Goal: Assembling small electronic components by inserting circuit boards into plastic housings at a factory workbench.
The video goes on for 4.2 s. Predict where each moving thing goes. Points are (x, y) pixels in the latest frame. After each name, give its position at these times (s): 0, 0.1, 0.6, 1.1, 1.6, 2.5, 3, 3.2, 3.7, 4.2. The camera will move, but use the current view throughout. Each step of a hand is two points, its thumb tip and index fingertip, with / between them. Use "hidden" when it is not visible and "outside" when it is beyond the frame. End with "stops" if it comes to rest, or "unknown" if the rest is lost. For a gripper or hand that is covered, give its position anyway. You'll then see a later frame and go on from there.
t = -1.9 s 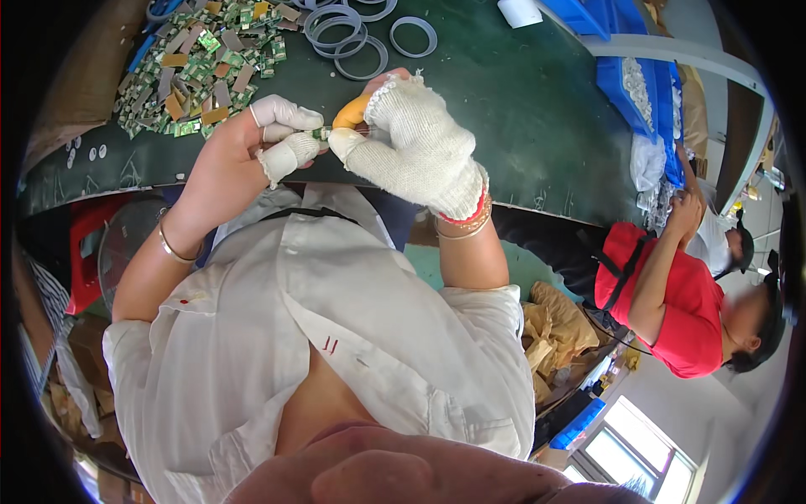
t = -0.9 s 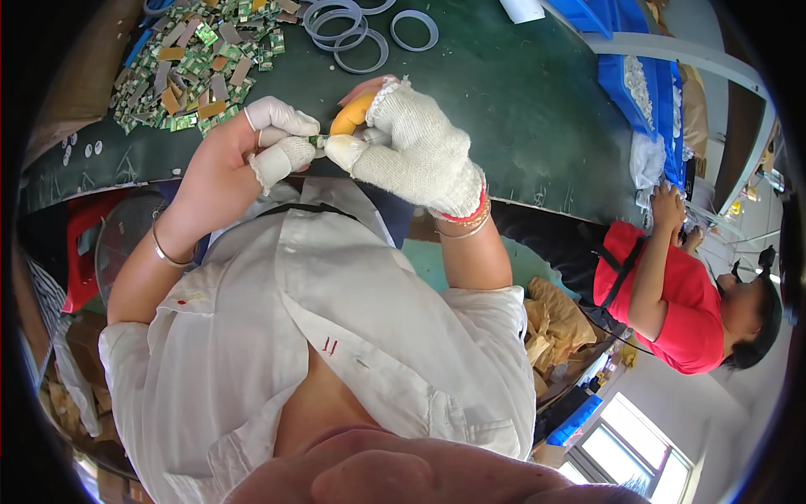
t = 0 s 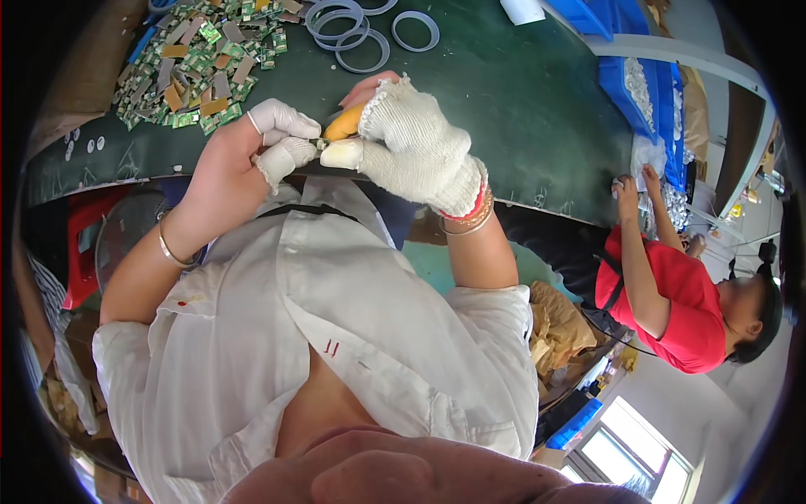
white round plastic housing: (351, 129) (350, 123) (356, 127) (476, 231) hidden hidden hidden hidden hidden hidden
white round plastic housing: (521, 10) (521, 10) (521, 10) (521, 10) (521, 10) (491, 49) (293, 107) (276, 101) (346, 54) (340, 58)
gray plastic ring: (416, 31) (416, 31) (416, 31) (416, 31) (416, 31) (416, 31) (422, 30) (416, 44) (446, 77) (446, 77)
left hand: (300, 148)/(310, 132) (302, 152)/(314, 137) (302, 135)/(312, 118) (362, 498)/(494, 153) unknown
right hand: (334, 165)/(343, 138) (336, 168)/(345, 138) (331, 165)/(345, 125) (508, 224)/(487, 213) (547, 243)/(543, 247) (455, 59)/(487, 45) (410, 50)/(424, 51) (421, 85)/(428, 83) (338, 107)/(382, 70) (353, 110)/(407, 51)

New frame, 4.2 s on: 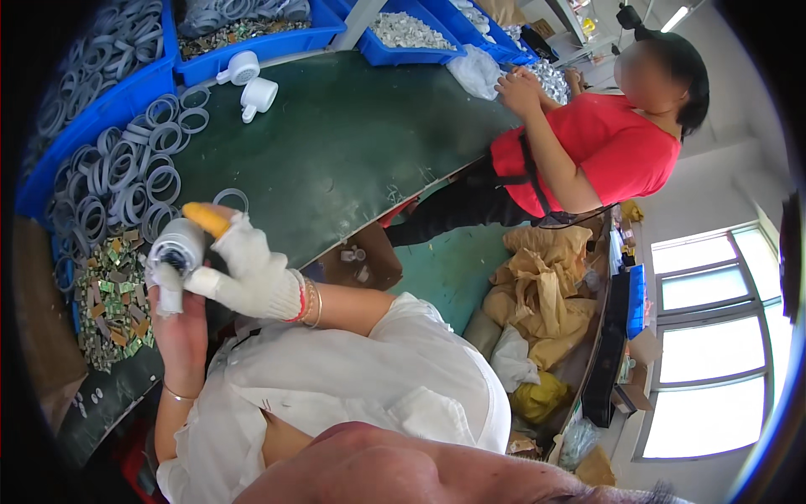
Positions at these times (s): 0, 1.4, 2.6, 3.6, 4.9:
white round plastic housing: (178, 248) (191, 310) (171, 286) (196, 297) (239, 366)
gray plastic ring: (230, 204) (210, 255) (194, 292) hidden (259, 372)
left hand: (162, 275)/(167, 244) (215, 320)/(194, 272) (215, 315)/(163, 260) (240, 308)/(215, 267) (267, 389)/(240, 344)
right hand: (196, 279)/(194, 218) (228, 296)/(230, 267) (209, 287)/(203, 268) (193, 314)/(197, 272) (264, 403)/(232, 346)

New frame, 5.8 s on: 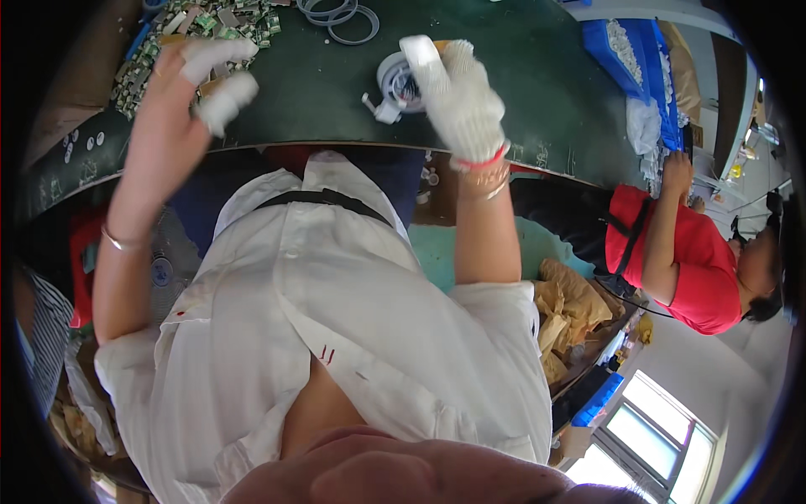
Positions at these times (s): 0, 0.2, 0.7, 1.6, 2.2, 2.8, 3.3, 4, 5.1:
white round plastic housing: (402, 83) (402, 53) (406, 50) (380, 86) (376, 98) (356, 92) (367, 87) (376, 95) hidden
gray plastic ring: (401, 83) (409, 48) (411, 46) hidden hidden hidden hidden (370, 113) hidden
small green circuit board: hidden hidden hidden (318, 88) (318, 104) (326, 113) (319, 93) (340, 63) hidden
left hand: (257, 119)/(263, 54) (247, 37)/(272, 23) (261, 28)/(273, 10) (305, 97)/(313, 77) (306, 115)/(310, 99) (311, 122)/(318, 105) (301, 103)/(310, 89) (324, 81)/(335, 56) (272, 104)/(285, 94)
right hand: (390, 78)/(406, 70) (422, 23)/(449, 32) (363, 80)/(376, 72) (344, 95)/(370, 94) (346, 116)/(367, 98) (345, 126)/(356, 98) (339, 118)/(362, 94) (367, 96)/(382, 77) outside/(548, 9)

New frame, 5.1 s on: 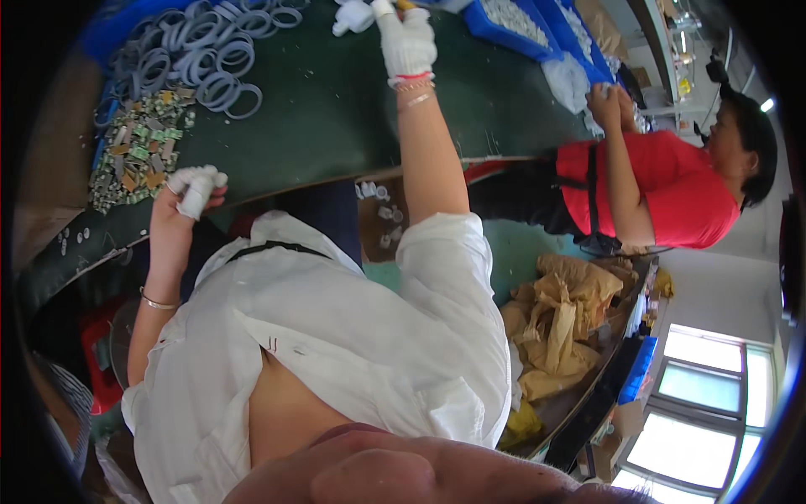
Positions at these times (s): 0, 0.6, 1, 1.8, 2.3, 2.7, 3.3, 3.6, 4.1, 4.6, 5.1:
white round plastic housing: (354, 16) (229, 177) (182, 179) (209, 186) (196, 170) (205, 134) (211, 134) (213, 139) (243, 181) (306, 126) (267, 163)
gray plastic ring: (217, 88) (217, 88) (232, 82) (235, 165) (218, 141) (212, 136) (213, 143) (212, 145) hidden hidden hidden
left hand: (203, 181)/(213, 171) (177, 157)/(237, 137) (158, 171)/(181, 139) (222, 204)/(226, 156) (195, 191)/(207, 149) (167, 137)/(195, 112) (216, 174)/(193, 110) (217, 175)/(195, 111) (261, 204)/(253, 141) (173, 125)/(191, 102) (212, 139)/(218, 126)
right hand: (388, 10)/(409, 18) (226, 201)/(215, 143) (233, 98)/(242, 88) (242, 168)/(258, 153) (238, 172)/(237, 142) (230, 128)/(229, 135) (232, 145)/(237, 127) (229, 150)/(237, 129) (221, 188)/(230, 147) (289, 106)/(306, 96) (267, 146)/(276, 141)

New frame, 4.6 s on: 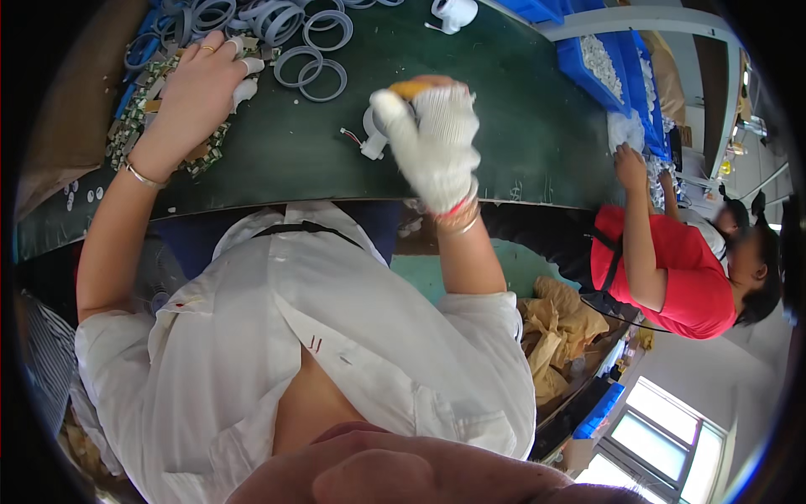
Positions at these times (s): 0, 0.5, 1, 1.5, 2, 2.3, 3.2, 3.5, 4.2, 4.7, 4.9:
white round plastic housing: (382, 126) (334, 159) (342, 161) (343, 162) (351, 160) (348, 167) (334, 161) (373, 203) hidden hidden hidden
small green circuit board: hidden (291, 118) (300, 160) (298, 167) (300, 172) (301, 179) (296, 163) (330, 170) hidden hidden hidden
white round plastic housing: (456, 13) (456, 13) (456, 13) (456, 13) (456, 13) (456, 13) (456, 13) (456, 13) (456, 13) (358, 72) (269, 123)
left hand: (225, 81)/(252, 58) (277, 121)/(285, 104) (288, 169)/(291, 152) (289, 181)/(293, 165) (286, 183)/(294, 166) (288, 187)/(296, 171) (282, 169)/(287, 154) (299, 193)/(306, 141) (293, 152)/(302, 143) (272, 141)/(297, 113) (256, 131)/(274, 96)
right hand: (379, 109)/(399, 102) (344, 151)/(355, 147) (327, 169)/(346, 159) (326, 174)/(346, 163) (327, 179)/(339, 163) (321, 186)/(328, 165) (314, 193)/(320, 151) (381, 207)/(378, 182) (531, 88)/(532, 95) (370, 78)/(375, 60) (315, 109)/(318, 83)

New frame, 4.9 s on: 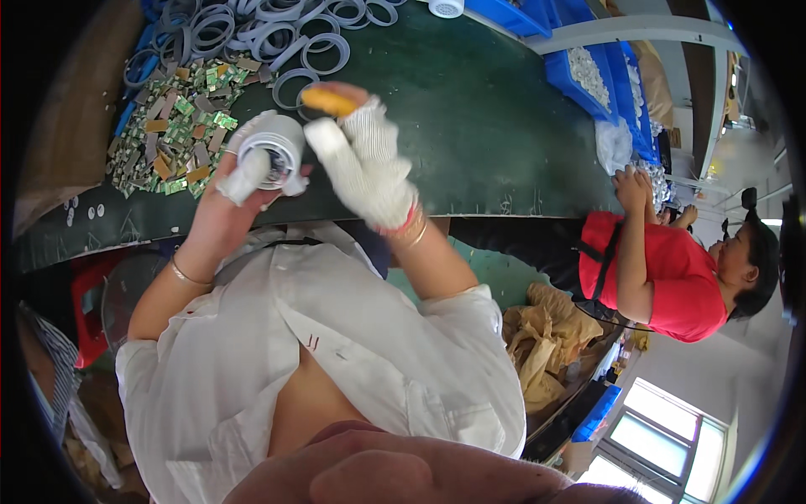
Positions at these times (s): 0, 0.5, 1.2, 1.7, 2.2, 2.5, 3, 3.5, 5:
white round plastic housing: (272, 152) (256, 183) (281, 156) (285, 161) (285, 161) (292, 179) (317, 198) (377, 149) (351, 182)
gray plastic ring: (296, 88) (297, 148) (287, 180) (293, 185) (295, 186) (294, 184) (337, 161) (377, 143) hidden
left hand: (256, 157)/(271, 121) (264, 198)/(280, 141) (291, 218)/(277, 126) (299, 222)/(276, 128) (300, 224)/(275, 127) (302, 226)/(287, 139) (316, 232)/(317, 162) (228, 115)/(246, 100) (290, 192)/(298, 173)
right hand: (312, 135)/(314, 109) (330, 181)/(323, 164) (320, 197)/(310, 178) (324, 201)/(315, 188) (329, 200)/(319, 188) (325, 185)/(336, 152) (311, 166)/(328, 159) (356, 167)/(373, 156) (326, 198)/(342, 177)

